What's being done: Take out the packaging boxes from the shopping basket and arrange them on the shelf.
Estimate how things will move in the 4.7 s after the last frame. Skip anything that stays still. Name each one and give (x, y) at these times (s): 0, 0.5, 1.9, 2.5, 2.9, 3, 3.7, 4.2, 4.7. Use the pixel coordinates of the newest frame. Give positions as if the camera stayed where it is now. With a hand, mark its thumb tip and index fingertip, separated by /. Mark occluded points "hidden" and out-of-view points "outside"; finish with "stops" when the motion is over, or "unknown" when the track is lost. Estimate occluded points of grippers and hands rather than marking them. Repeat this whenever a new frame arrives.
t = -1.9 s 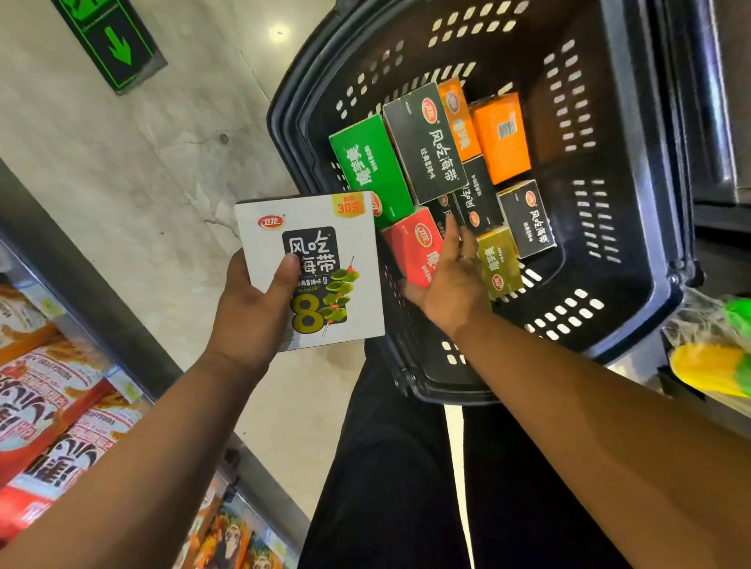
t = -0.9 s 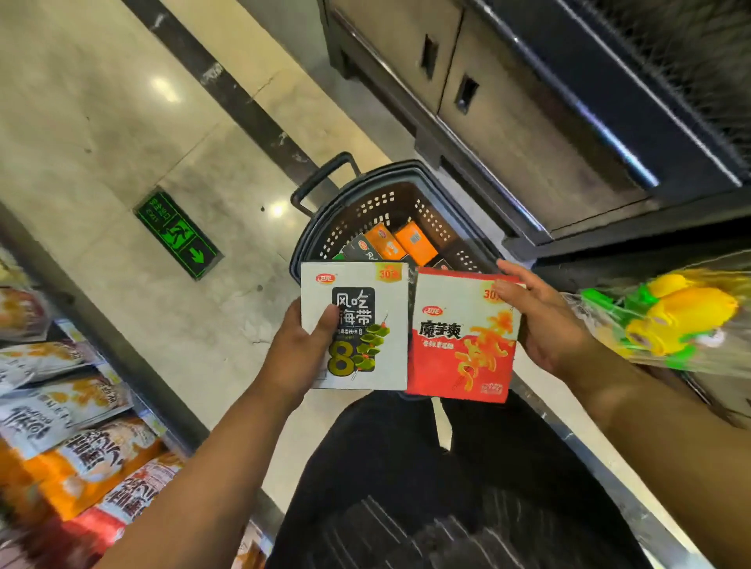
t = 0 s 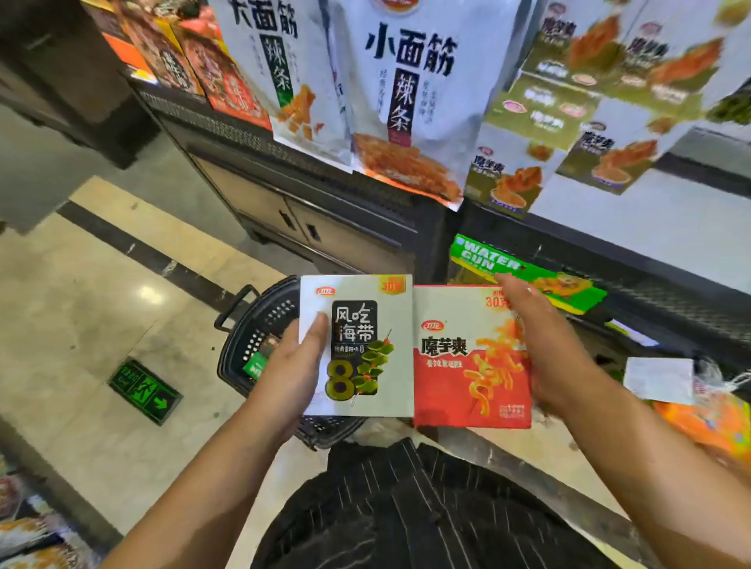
white and black seaweed snack box: (357, 345) (524, 328) outside outside outside outside outside outside outside
red and white konjac snack box: (472, 355) (683, 378) outside outside outside outside outside outside outside
left hand: (314, 307)/(329, 313) (509, 282)/(512, 293) outside outside outside outside outside outside outside
right hand: (501, 274)/(488, 279) (744, 303)/(734, 284) outside outside outside outside outside outside outside

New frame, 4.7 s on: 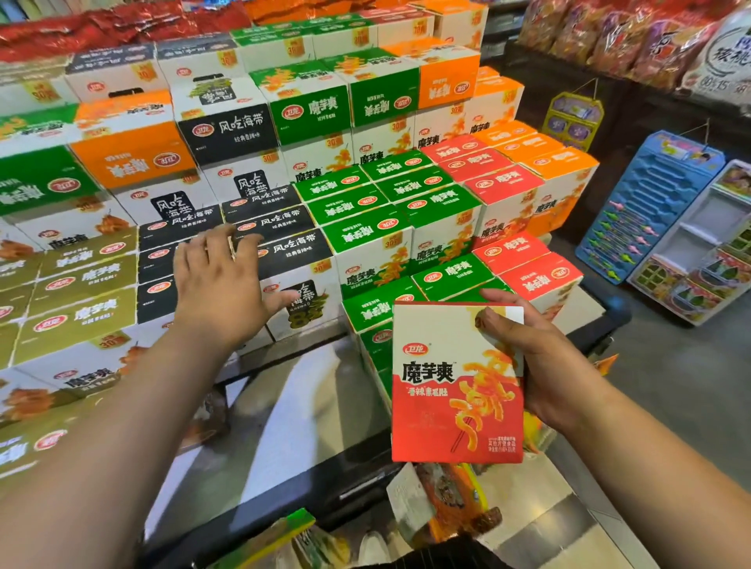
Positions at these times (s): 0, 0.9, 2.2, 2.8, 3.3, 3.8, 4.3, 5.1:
red and white konjac snack box: (458, 382) (660, 432) (570, 309) (578, 306) (621, 302) (621, 302) hidden hidden
left hand: (303, 282)/(258, 240) (634, 429)/(579, 359) (554, 343)/(542, 302) (573, 342)/(539, 300) (628, 338)/(550, 322) (684, 551)/(550, 531) outside unknown
right hand: (487, 317)/(477, 293) (694, 397)/(670, 348) (580, 318)/(571, 284) (605, 323)/(585, 264) (643, 313)/(585, 268) (651, 487)/(557, 409) outside outside

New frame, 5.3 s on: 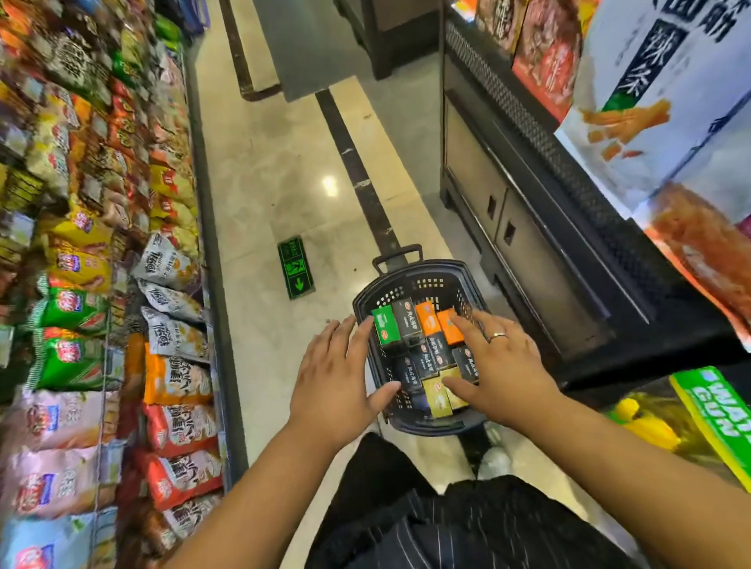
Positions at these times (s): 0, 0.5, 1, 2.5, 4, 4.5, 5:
white and black seaweed snack box: (406, 318) (406, 318) (406, 318) (408, 333) (379, 310) stops
orange and white konjac snack box: (451, 325) (451, 325) (451, 325) (451, 325) (446, 319) (428, 359) (421, 369)
left hand: (397, 374)/(365, 313) (370, 300)/(368, 262) (390, 321)/(394, 297) (406, 310)/(409, 313) (377, 293)/(379, 295) (381, 299)/(379, 298) (381, 298)/(379, 300)
right hand: (440, 368)/(457, 299) (394, 311)/(429, 275) (406, 326)/(430, 311) (431, 315)/(429, 316) (439, 325)/(459, 316) (414, 379)/(431, 362) (414, 360)/(445, 365)

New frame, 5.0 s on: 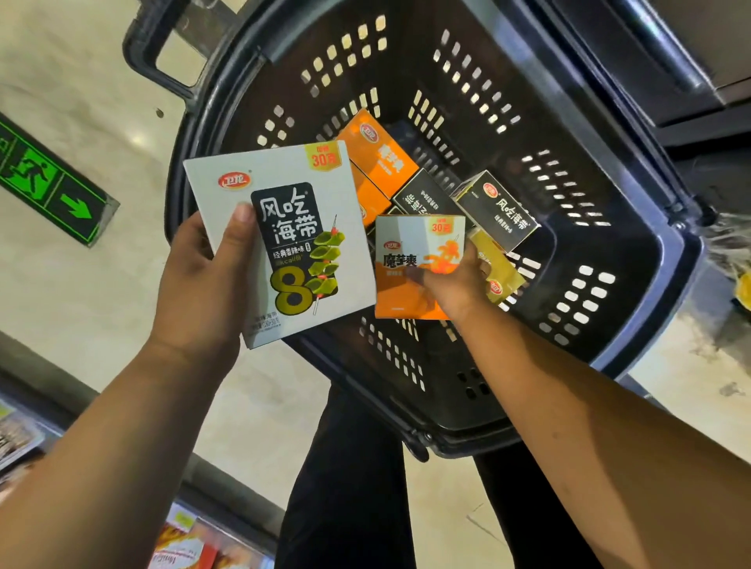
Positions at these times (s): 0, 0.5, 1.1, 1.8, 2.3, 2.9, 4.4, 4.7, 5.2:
white and black seaweed snack box: (284, 241) (288, 236) (307, 319) hidden hidden hidden hidden hidden hidden
orange and white konjac snack box: (419, 266) (404, 267) (577, 368) hidden hidden hidden hidden hidden hidden
left hand: (244, 201)/(246, 198) (250, 195)/(260, 202) (235, 253)/(251, 240) unknown
right hand: (405, 266)/(463, 235) (407, 270)/(446, 244) (650, 376)/(670, 302) unknown

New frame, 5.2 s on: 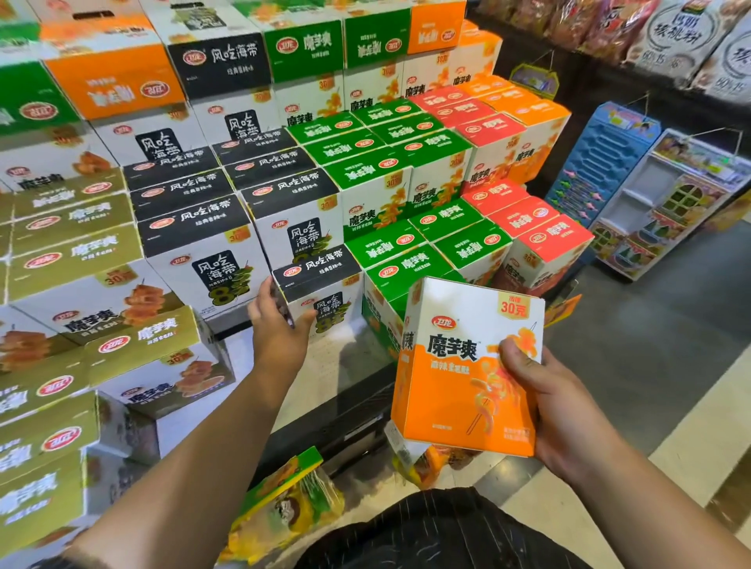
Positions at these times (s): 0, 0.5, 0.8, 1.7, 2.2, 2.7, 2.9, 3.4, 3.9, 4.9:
orange and white konjac snack box: (469, 366) (471, 383) (493, 391) (736, 360) (691, 256) (653, 186) (633, 170) (556, 181) (544, 185) (542, 189)
left hand: (312, 309)/(276, 279) (320, 306)/(276, 280) (433, 325)/(417, 293) (747, 313)/(670, 285) (661, 218)/(643, 193) (647, 145)/(621, 138) (622, 140)/(604, 127) (561, 178)/(538, 162) (538, 190)/(520, 181) (591, 218)/(545, 196)
right hand: (503, 345)/(485, 326) (512, 362)/(490, 343) (534, 380)/(513, 350) outside/(747, 303) outside/(716, 193) (679, 145)/(660, 127) (654, 133)/(638, 110) (567, 183)/(569, 152) (565, 177)/(551, 163) (607, 201)/(571, 173)

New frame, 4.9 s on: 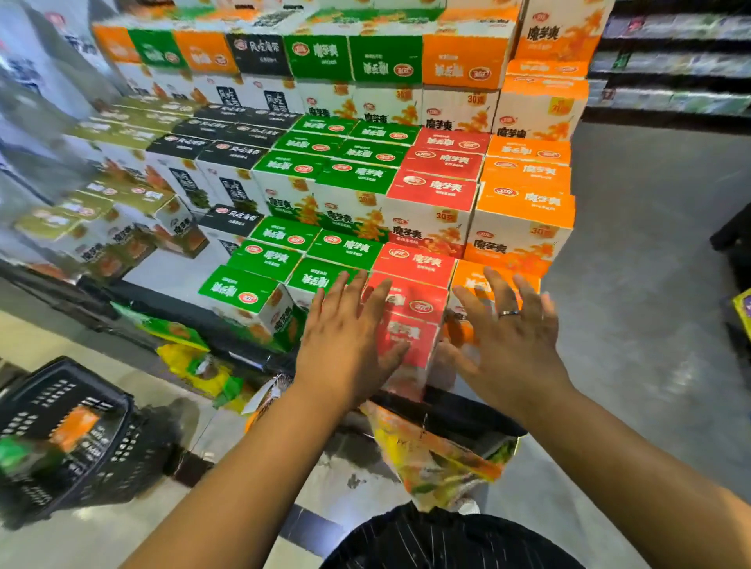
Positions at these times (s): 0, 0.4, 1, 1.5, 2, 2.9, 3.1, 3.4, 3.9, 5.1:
green and white konjac snack box: (14, 455) (14, 455) (14, 455) (14, 455) (14, 455) (14, 455) (14, 455) (15, 450) (32, 451) (45, 454)
left hand: (396, 342)/(370, 281) (130, 515)/(102, 441) outside outside outside outside outside (5, 442)/outside (25, 452)/(20, 427) (33, 459)/(25, 429)
right hand: (431, 342)/(451, 289) (184, 485)/(206, 393) outside outside outside outside outside (17, 459)/(38, 433) (47, 467)/(72, 445) (115, 415)/(144, 426)

